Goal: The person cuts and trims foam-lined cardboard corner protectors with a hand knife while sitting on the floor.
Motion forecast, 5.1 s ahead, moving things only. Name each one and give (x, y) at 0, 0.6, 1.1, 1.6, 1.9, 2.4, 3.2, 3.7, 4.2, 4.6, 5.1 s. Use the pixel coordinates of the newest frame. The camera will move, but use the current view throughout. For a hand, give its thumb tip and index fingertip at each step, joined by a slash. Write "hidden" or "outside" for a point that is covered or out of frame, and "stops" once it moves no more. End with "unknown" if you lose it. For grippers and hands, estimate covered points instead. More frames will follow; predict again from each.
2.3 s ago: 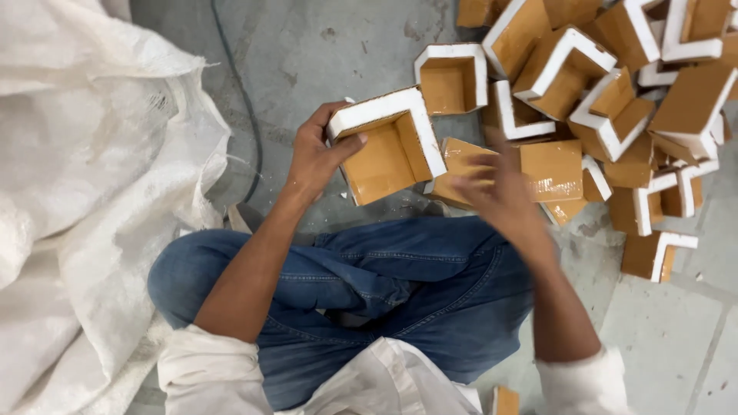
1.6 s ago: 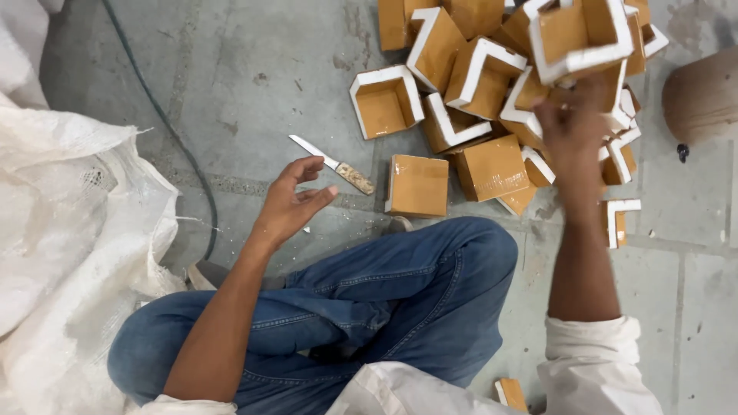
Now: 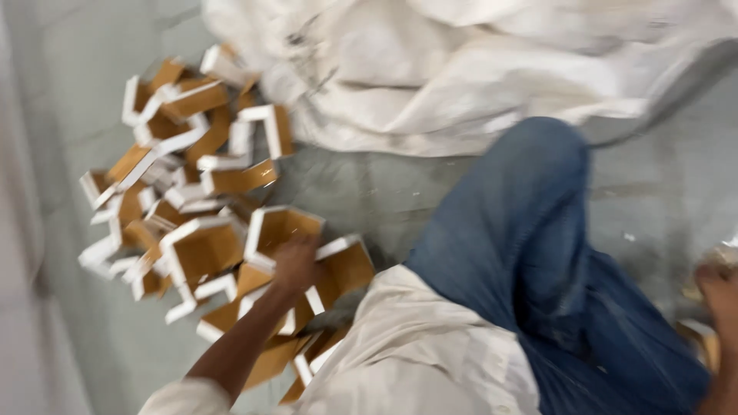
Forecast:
hand knife with a pale worn handle: hidden outside outside outside outside outside outside outside (737, 229) (731, 227) outside
foam-lined cardboard corner protector: (283, 237) outside outside (735, 220) (733, 220) (732, 219) (726, 219) (727, 219) (729, 217) (734, 218) (733, 207)
left hand: (321, 262)/(321, 239) outside (704, 237)/outside (705, 217)/(733, 153) (704, 211)/(734, 160) (704, 204)/(736, 177) (699, 205)/(730, 179) (697, 204)/(728, 178) (701, 203)/(730, 177) (706, 198)/(727, 182) (704, 195)/(724, 181)
right hand: (726, 270)/(717, 285) outside (736, 284)/outside (703, 275)/(725, 267) (700, 272)/(725, 266) (697, 272)/(718, 266) (707, 263)/(713, 261) (698, 262)/(708, 263) (689, 261)/(698, 266) (681, 258)/(693, 263) (687, 225)/(708, 227)

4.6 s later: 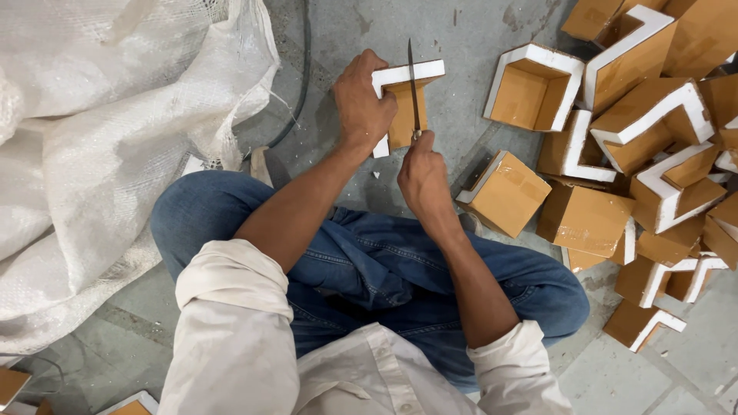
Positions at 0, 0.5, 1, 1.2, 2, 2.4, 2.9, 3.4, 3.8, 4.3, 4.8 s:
hand knife with a pale worn handle: (414, 101) (401, 53) (405, 91) (408, 108) (406, 103) (390, 66) (401, 124) (383, 68) (396, 135) (442, 127) (426, 120)
foam-lined cardboard corner protector: (402, 104) (394, 96) (404, 102) (402, 107) (401, 107) (406, 102) (408, 115) (409, 100) (407, 115) (413, 92) (394, 72)
left hand: (383, 90)/(380, 70) (379, 89)/(378, 72) (379, 85)/(378, 70) (381, 90)/(382, 72) (379, 97)/(382, 77) (377, 95)/(381, 81) (380, 97)/(390, 79) (379, 97)/(389, 80) (377, 94)/(388, 75) outside (380, 117)/(390, 94)
right hand: (411, 149)/(420, 146) (396, 117)/(408, 107) (404, 137)/(413, 126) (409, 150)/(415, 144) (410, 120)/(405, 142) (398, 106)/(398, 121) (404, 141)/(401, 160) (384, 117)/(388, 119) (400, 159)/(401, 168) (444, 158)/(437, 182) (428, 147)/(422, 166)

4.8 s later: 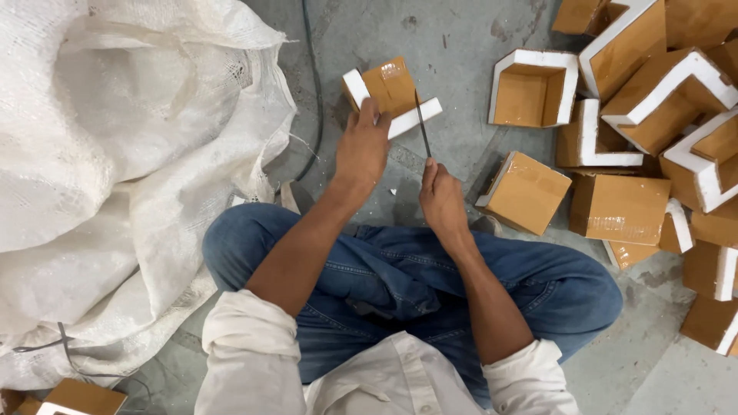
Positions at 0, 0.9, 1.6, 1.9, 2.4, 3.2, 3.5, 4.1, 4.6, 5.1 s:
hand knife with a pale worn handle: (424, 136) (412, 127) (411, 110) (411, 116) (411, 121) (405, 113) (418, 144) (402, 105) (413, 143) (403, 111)
right hand: (429, 160)/(427, 179) (420, 156)/(420, 175) (418, 142)/(417, 162) (419, 147)/(420, 168) (419, 149)/(421, 170) (411, 144)/(416, 162) (423, 173)/(426, 192) (410, 136)/(411, 156) (414, 163)/(418, 180) (405, 140)/(407, 155)

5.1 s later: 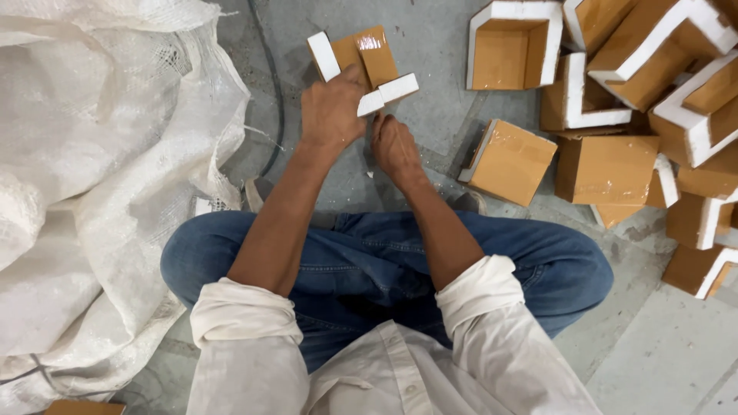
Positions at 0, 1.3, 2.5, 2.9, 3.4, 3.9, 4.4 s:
hand knife with a pale worn handle: (371, 83) (403, 168) stops
foam-lined cardboard corner protector: (361, 69) (435, 75) (422, 59) (392, 64) (402, 72) (421, 95) (496, 138)
left hand: (360, 112)/(358, 100) (398, 126)/(414, 104) (410, 137)/(420, 94) (388, 118)/(402, 100) (391, 117)/(411, 104) (407, 140)/(413, 130) (456, 191)/(473, 158)
right hand: (379, 115)/(383, 131) (500, 79)/(503, 60) (565, 104)/(525, 112) (519, 142)/(515, 128) unknown

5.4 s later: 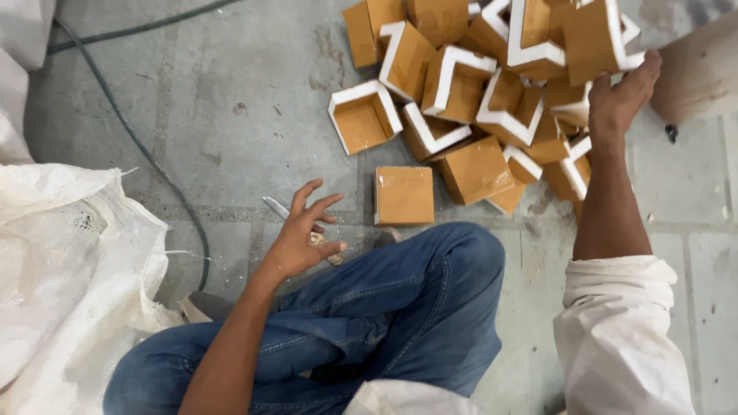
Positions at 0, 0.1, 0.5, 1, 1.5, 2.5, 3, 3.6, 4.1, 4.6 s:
hand knife with a pale worn handle: (304, 231) (304, 231) (304, 231) (250, 262) (283, 198) (129, 187) (49, 180) (77, 181) (217, 151) (247, 137)
foam-lined cardboard corner protector: (600, 40) (599, 33) hidden hidden hidden hidden hidden hidden outside outside
foam-lined cardboard corner protector: outside outside outside outside outside (221, 189) (230, 182) (236, 179) (237, 173) (251, 174)
left hand: (344, 251)/(341, 198) (341, 246)/(338, 196) (277, 217)/(266, 190) outside outside (222, 175)/(219, 154) (238, 182)/(201, 154) (241, 180)/(222, 157) (232, 183)/(218, 164) (236, 183)/(222, 170)
right hand: (604, 79)/(639, 48) (596, 82)/(621, 55) (357, 217)/(368, 206) (322, 220)/(338, 209) (332, 173)/(345, 172) (314, 139)/(317, 149) (274, 181)/(278, 194) (277, 184)/(285, 191) (284, 204)/(284, 193) (265, 186)/(282, 186)

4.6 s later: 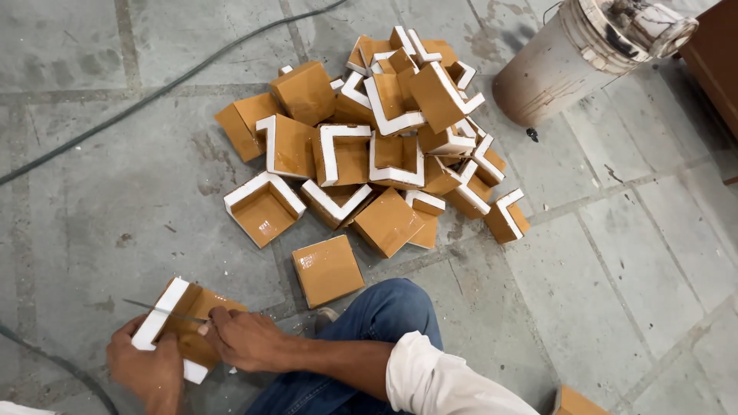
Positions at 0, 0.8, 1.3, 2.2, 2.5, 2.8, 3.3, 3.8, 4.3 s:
hand knife with a pale worn handle: (184, 317) (180, 328) (201, 320) (173, 319) (155, 306) (190, 325) (184, 319) (197, 323) (203, 330)
left hand: (166, 336)/(145, 327) (160, 347)/(142, 333) (152, 339)/(134, 329) (163, 341)/(148, 327) (162, 340)/(144, 329) (157, 344)/(144, 331) stops
right hand: (203, 333)/(221, 324) (197, 334)/(220, 342) (216, 331)/(225, 337) (189, 328)/(217, 344) (180, 319)/(200, 335) (200, 333)/(221, 346) (194, 327)/(208, 338) (206, 331)/(218, 343) (219, 344)/(230, 342)

